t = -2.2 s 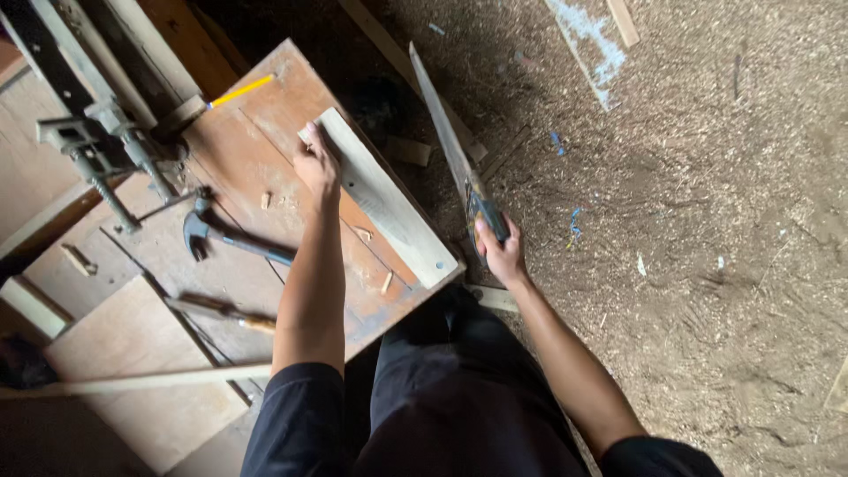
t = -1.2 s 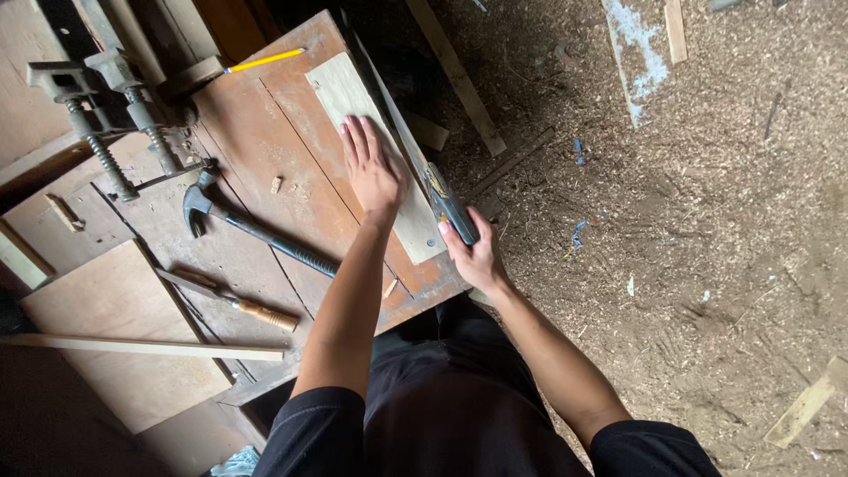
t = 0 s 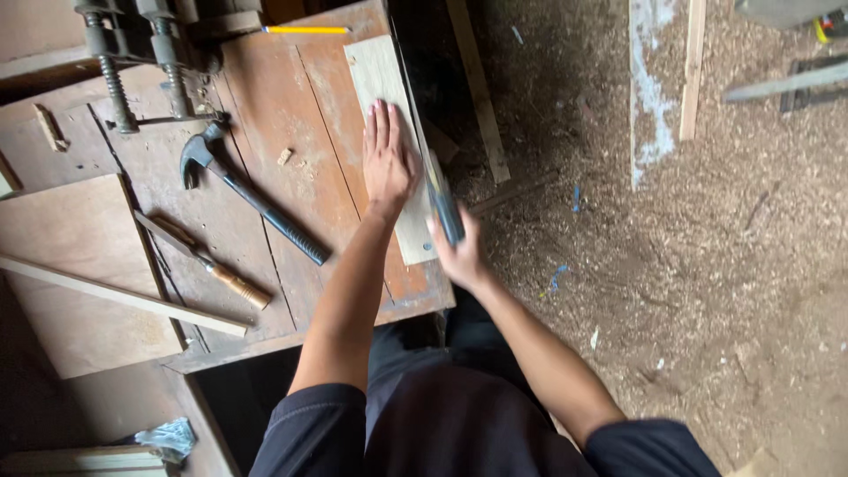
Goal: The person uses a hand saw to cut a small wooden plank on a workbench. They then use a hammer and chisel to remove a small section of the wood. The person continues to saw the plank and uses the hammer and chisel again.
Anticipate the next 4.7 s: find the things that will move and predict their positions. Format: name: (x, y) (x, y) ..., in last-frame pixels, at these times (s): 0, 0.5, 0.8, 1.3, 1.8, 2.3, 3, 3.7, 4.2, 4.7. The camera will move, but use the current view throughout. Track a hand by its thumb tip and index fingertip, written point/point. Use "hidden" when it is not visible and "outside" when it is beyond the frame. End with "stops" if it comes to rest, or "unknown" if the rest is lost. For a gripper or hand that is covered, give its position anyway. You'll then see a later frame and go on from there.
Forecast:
hand saw with dark handle: (429, 156) (432, 130) (427, 148) (429, 167) (439, 195) (433, 167) (427, 194) (451, 162) (442, 162) (423, 127)
left hand: (404, 147)/(388, 103) (404, 147)/(389, 101) (406, 141)/(389, 100) (402, 144)/(387, 99) (400, 145)/(387, 101) (397, 136)/(384, 94) (399, 137)/(389, 96) stops
right hand: (428, 213)/(430, 210) (437, 204)/(444, 206) (427, 207)/(431, 210) (434, 232)/(440, 229) (449, 280)/(454, 272) (437, 251)/(440, 246) (432, 275)/(444, 273) (472, 225)/(473, 230) (459, 223)/(458, 228) (426, 163)/(429, 171)

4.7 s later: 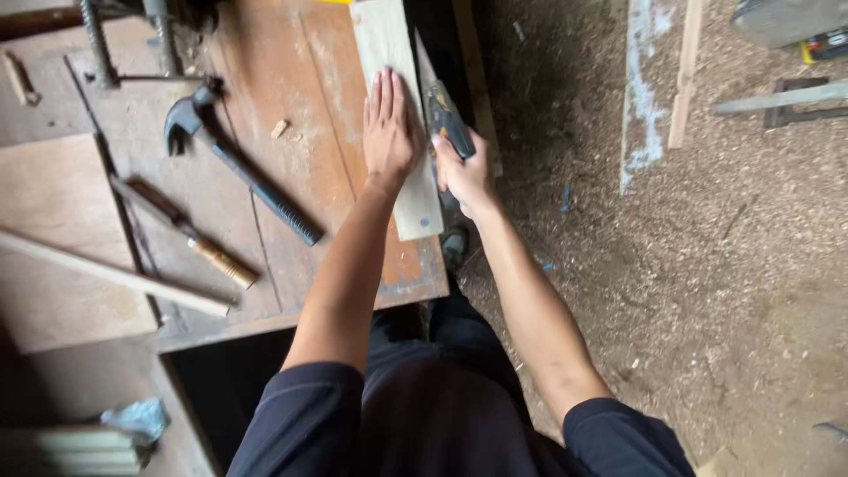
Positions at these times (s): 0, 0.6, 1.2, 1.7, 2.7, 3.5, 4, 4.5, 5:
hand saw with dark handle: (435, 95) (444, 103) (444, 117) (435, 97) (440, 119) (436, 88) (427, 93) (422, 100) (445, 120)
short pale wooden plank: (399, 119) (407, 112) (400, 110) (396, 102) (400, 106) (403, 97) (397, 97) (390, 96) (388, 79)
left hand: (411, 104)/(395, 62) (409, 106)/(398, 58) (411, 99)/(398, 58) (406, 102)/(396, 55) (405, 91)/(393, 48) (403, 99)/(393, 51) (397, 92)/(389, 45) (393, 88)/(389, 40) (394, 71)/(385, 29)
right hand: (434, 135)/(437, 144) (439, 156)/(442, 156) (456, 167)/(459, 173) (438, 161)/(441, 166) (435, 177)/(437, 178) (428, 156)/(432, 162) (416, 162)/(422, 167) (415, 150)/(423, 156) (441, 168)/(443, 183)

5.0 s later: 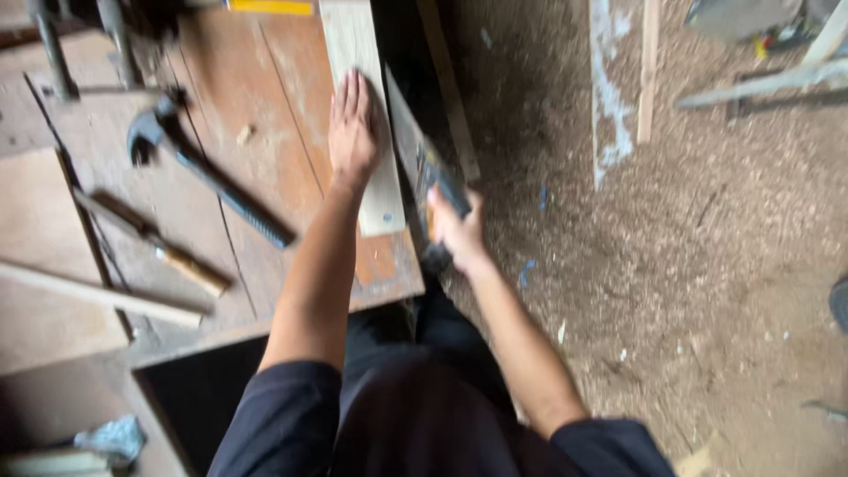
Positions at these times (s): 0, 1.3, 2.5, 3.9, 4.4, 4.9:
hand saw with dark handle: (417, 152) (426, 120) (400, 157) (388, 108) (388, 114) (388, 125)
right hand: (418, 197)/(421, 211) (448, 217)/(445, 227) (404, 208)/(407, 219) (388, 164)/(394, 178) (394, 163)/(410, 162) (392, 181)/(397, 189)

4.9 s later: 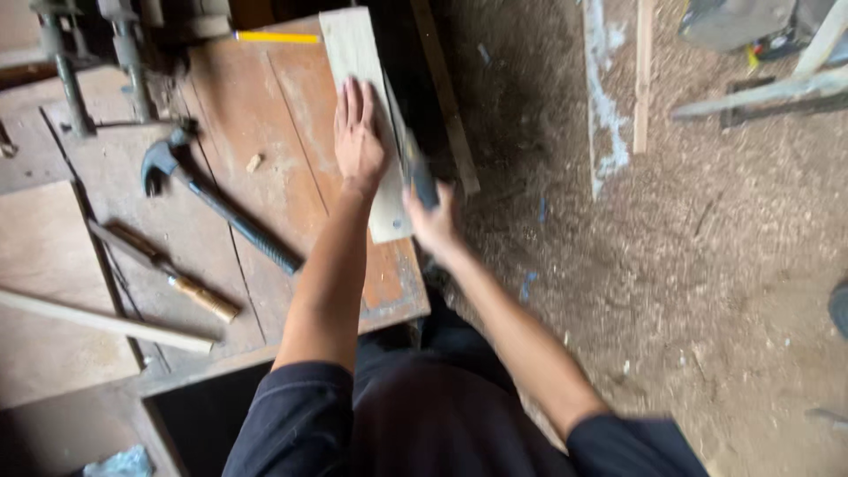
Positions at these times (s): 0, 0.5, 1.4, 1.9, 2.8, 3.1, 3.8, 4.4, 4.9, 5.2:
hand saw with dark handle: (408, 143) (409, 146) (423, 179) (460, 180) (456, 215) (455, 212) (448, 233) (451, 200) (465, 192) (455, 194)
short pale wooden plank: (368, 126) (373, 126) (377, 143) (377, 134) (357, 135) (347, 175) (351, 199) (365, 165) (357, 156) (344, 176)
yellow pencil: (278, 37) (278, 37) (278, 37) (278, 37) (277, 33) (304, 28) (305, 44) stops
left hand: (378, 120)/(370, 83) (379, 115)/(370, 80) (382, 119)/(372, 85) (406, 141)/(369, 88) (365, 144)/(327, 121) (323, 174)/(354, 172) (373, 198)/(328, 186) (395, 173)/(373, 134) (372, 161)/(354, 127) (325, 173)/(326, 151)
right hand: (411, 197)/(415, 205) (411, 199)/(417, 213) (414, 173)/(418, 175) (460, 213)/(461, 224) (458, 243)/(457, 253) (457, 251)/(458, 259) (457, 271)/(457, 276) (451, 263)/(450, 270) (462, 261)/(460, 267) (451, 263)/(454, 270)

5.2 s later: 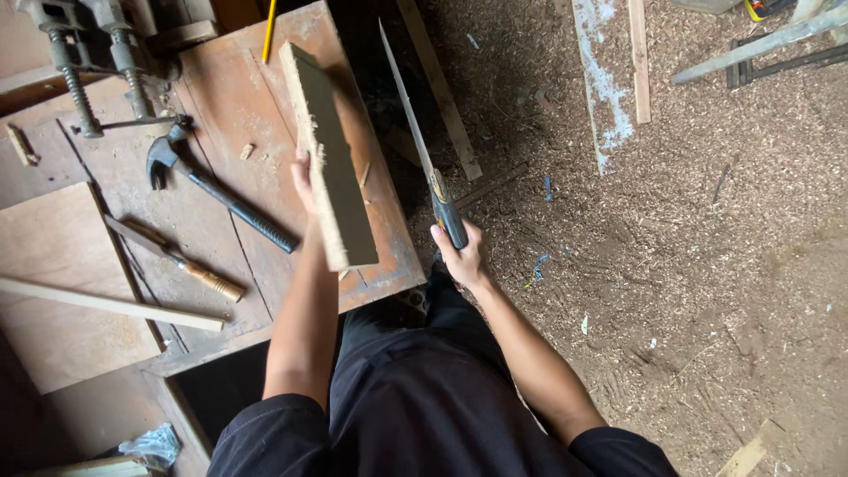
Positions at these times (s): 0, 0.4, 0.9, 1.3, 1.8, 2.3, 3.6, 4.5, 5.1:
hand saw with dark handle: (421, 148) (360, 164) (317, 162) (317, 162) (317, 162) (317, 162) (463, 135) (445, 125) (445, 126)
short pale wooden plank: (329, 156) (300, 203) (298, 222) (308, 219) (297, 222) (296, 213) (378, 137) (362, 101) (388, 95)
left hand: (309, 154)/(310, 133) (272, 203)/(282, 172) (300, 231)/(267, 204) (318, 229)/(285, 201) (310, 229)/(276, 205) (309, 225)/(275, 202) (404, 142)/(387, 114) (390, 116)/(365, 90) (375, 118)/(360, 92)
right hand: (435, 230)/(440, 238) (379, 249)/(397, 244) (359, 230)/(356, 223) (336, 231)/(336, 229) (340, 231)/(335, 223) (342, 234)/(342, 232) (480, 223)/(478, 234) (470, 226)/(464, 228) (460, 221)/(456, 220)

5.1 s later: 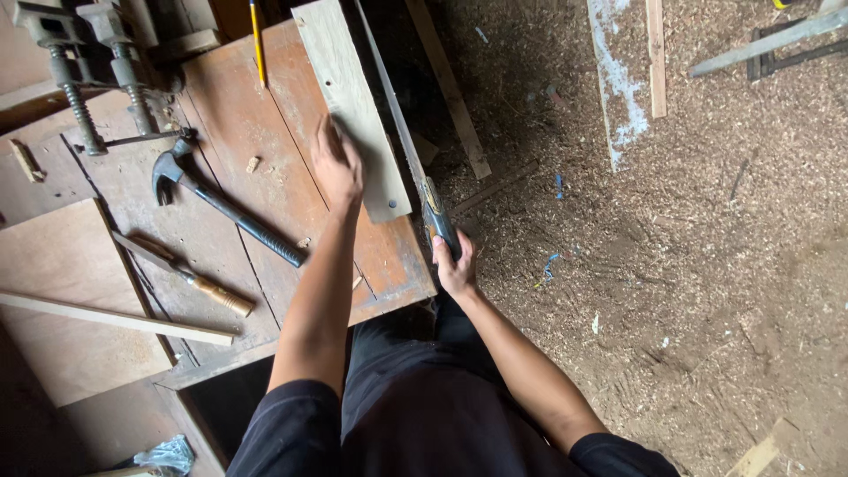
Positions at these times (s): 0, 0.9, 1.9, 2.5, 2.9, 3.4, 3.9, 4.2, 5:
hand saw with dark handle: (408, 143) (409, 127) (388, 151) (391, 139) (383, 135) (386, 144) (393, 150) (413, 169) (387, 127)
short pale wooden plank: (352, 110) (357, 102) (342, 102) (342, 104) (346, 92) (338, 94) (324, 67) (327, 71) (325, 57)
left hand: (341, 135)/(323, 109) (379, 143)/(356, 109) (370, 137)/(344, 105) (375, 143)/(350, 112) (372, 132)/(348, 100) (370, 127)/(343, 95) (344, 93)/(314, 66) (347, 96)/(318, 67) (349, 90)/(319, 60)
right hand: (434, 237)/(432, 235) (419, 214)/(420, 217) (422, 243)/(428, 245) (429, 231)/(434, 232) (421, 230)/(425, 233) (424, 241)/(430, 245) (432, 252)/(437, 260) (461, 271)/(457, 272) (433, 226)/(441, 243)

